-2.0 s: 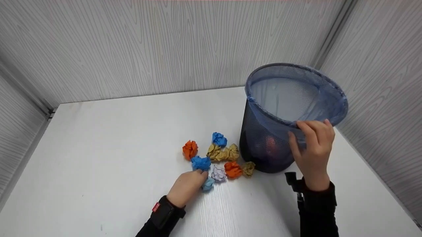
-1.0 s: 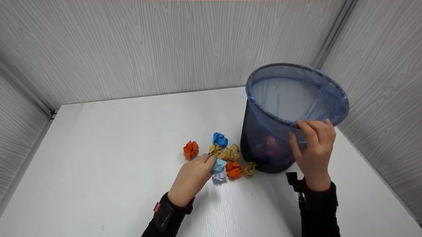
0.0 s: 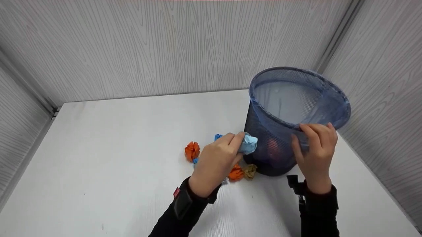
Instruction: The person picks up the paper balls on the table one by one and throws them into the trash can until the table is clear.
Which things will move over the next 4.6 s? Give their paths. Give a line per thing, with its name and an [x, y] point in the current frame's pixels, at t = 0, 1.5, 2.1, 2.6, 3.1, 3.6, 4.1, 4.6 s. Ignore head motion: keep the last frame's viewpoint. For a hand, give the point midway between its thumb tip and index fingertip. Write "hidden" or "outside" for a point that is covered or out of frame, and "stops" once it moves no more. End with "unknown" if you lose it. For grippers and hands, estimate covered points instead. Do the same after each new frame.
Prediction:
left hand: [240, 140] [274, 105] [261, 134] [243, 154] [232, 161] [223, 166] [221, 170] [222, 176]

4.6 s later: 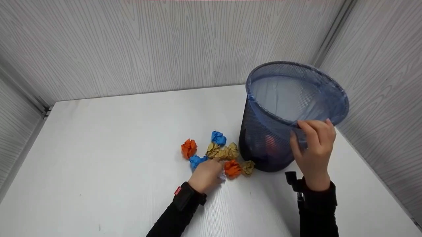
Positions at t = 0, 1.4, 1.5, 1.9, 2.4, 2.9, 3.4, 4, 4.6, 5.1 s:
white paper ball: [222, 175] [228, 162] [228, 160] [232, 156] [233, 149] [252, 125] [275, 108] [283, 104] hidden hidden
left hand: [220, 173] [223, 159] [225, 156] [229, 152] [232, 145] [252, 122] [269, 106] [280, 105] [277, 122] [259, 144]

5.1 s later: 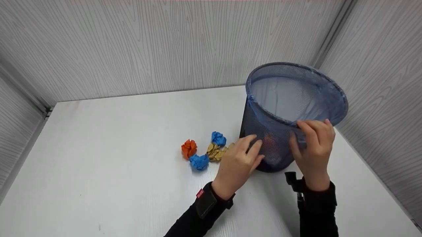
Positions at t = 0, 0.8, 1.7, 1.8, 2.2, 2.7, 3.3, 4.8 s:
orange paper ball: hidden hidden [238, 172] [238, 173] [236, 175] [234, 175] hidden [238, 153]
left hand: [259, 145] [241, 156] [235, 167] [235, 167] [231, 168] [232, 169] [229, 165] [234, 149]

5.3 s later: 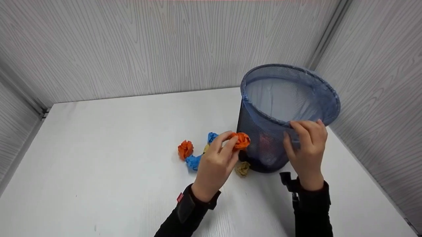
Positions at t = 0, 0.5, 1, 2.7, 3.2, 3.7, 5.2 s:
orange paper ball: [240, 142] [257, 121] [273, 104] hidden hidden hidden hidden
bright blue paper ball: [193, 163] [193, 163] [193, 163] [193, 163] [193, 163] [193, 163] [202, 167]
left hand: [235, 141] [249, 123] [266, 106] [239, 145] [226, 149] [203, 154] [197, 163]

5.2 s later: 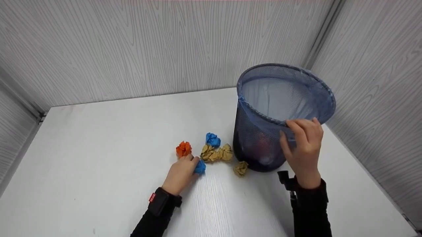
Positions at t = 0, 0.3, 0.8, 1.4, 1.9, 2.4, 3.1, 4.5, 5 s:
bright blue paper ball: [199, 167] [201, 168] [200, 169] [211, 159] [233, 142] [259, 114] [275, 106] hidden hidden
left hand: [195, 164] [196, 164] [197, 165] [208, 156] [232, 137] [255, 111] [272, 102] [239, 144] [228, 147]

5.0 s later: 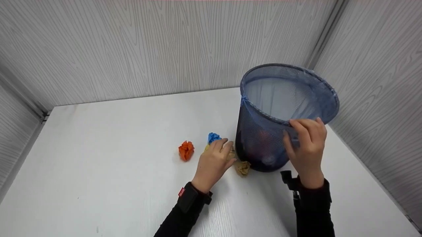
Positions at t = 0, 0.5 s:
left hand: [230, 147] [205, 147]

